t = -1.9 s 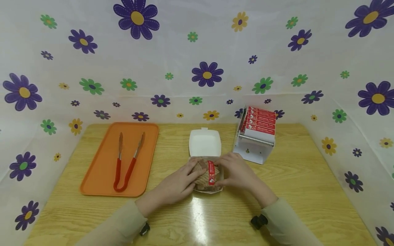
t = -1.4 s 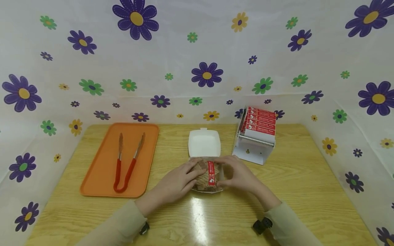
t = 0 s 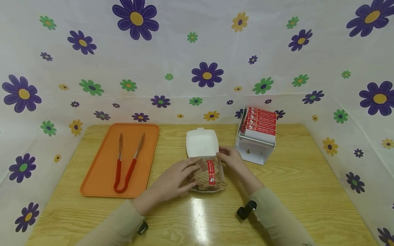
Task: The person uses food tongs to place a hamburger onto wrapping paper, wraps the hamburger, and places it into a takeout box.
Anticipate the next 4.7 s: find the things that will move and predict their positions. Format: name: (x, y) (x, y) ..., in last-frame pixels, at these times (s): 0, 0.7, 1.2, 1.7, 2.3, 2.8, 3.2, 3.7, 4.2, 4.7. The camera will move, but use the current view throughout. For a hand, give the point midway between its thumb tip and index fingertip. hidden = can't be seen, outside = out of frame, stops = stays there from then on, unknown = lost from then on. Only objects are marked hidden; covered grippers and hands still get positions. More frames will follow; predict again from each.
white and red clamshell takeout box: (203, 157) (203, 156) (204, 156) (203, 157) (204, 162) (205, 169) stops
left hand: (200, 173) (195, 171) (185, 150) (190, 145) (188, 148) (194, 161) (196, 172) (197, 178) (197, 174) (199, 168)
right hand: (218, 149) (219, 149) (219, 148) (219, 145) (221, 146) (219, 157) (216, 170) (214, 178) (214, 173) (213, 169)

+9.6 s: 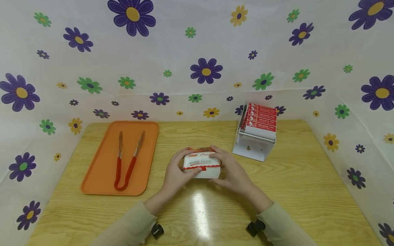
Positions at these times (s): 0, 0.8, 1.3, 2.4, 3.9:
right hand: (211, 167) (211, 165) (214, 161) stops

